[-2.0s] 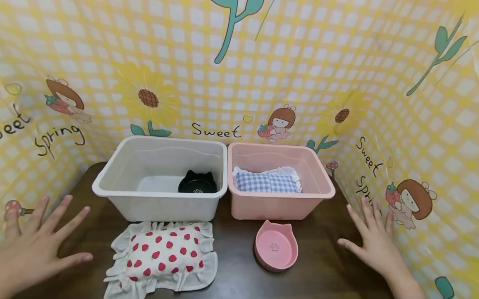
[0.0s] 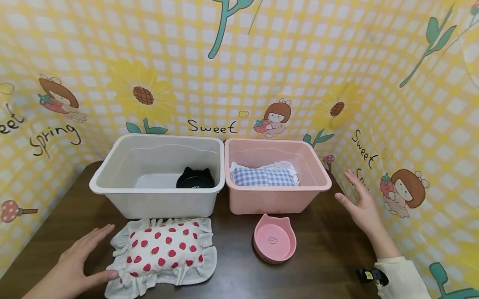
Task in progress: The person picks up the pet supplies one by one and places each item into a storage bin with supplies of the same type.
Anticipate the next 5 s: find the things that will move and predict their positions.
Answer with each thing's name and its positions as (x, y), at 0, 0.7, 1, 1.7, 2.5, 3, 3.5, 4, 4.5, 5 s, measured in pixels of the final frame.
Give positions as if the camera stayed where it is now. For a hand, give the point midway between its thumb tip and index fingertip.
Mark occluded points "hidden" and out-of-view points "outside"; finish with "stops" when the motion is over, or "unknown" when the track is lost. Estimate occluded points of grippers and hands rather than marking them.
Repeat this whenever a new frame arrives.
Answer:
strawberry-print ruffled pillow: (163, 251) (163, 251) (163, 251) (166, 249) (166, 248) (166, 245) (175, 230) (200, 185) (228, 153) (252, 143)
left hand: (110, 246) (126, 260) (125, 263) (126, 264) (124, 258) (118, 253) (122, 230) (146, 180) (181, 145) (210, 132)
right hand: (330, 183) (320, 181) (316, 183) stops

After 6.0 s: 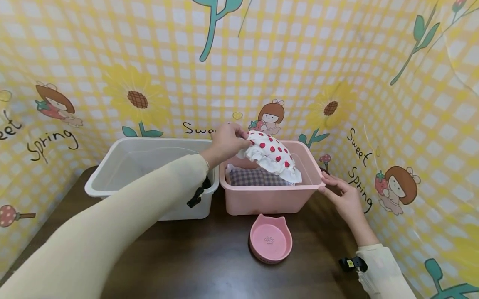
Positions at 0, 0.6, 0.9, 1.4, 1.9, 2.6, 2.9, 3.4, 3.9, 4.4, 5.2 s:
strawberry-print ruffled pillow: (269, 154) (277, 162) (273, 169) (267, 174) stops
pink cat-ear pet bowl: (270, 240) (270, 240) (270, 240) (270, 240) (270, 240) (270, 240) (270, 240) (270, 240) (270, 240) (268, 245) (254, 245)
left hand: (241, 142) (250, 151) (250, 160) (250, 164) (257, 172) (244, 215) (247, 217) (252, 221) (252, 220) (250, 223) (239, 216)

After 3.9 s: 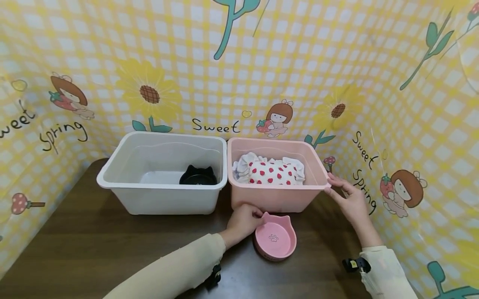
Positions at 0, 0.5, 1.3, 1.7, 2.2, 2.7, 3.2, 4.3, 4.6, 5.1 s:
pink cat-ear pet bowl: (275, 238) (273, 242) (261, 241) (242, 215) (215, 182) (183, 156) (160, 159) (157, 177) stops
left hand: (257, 217) (255, 220) (246, 212) (228, 188) (204, 157) (171, 133) (150, 140) (150, 165) (151, 164) (153, 158)

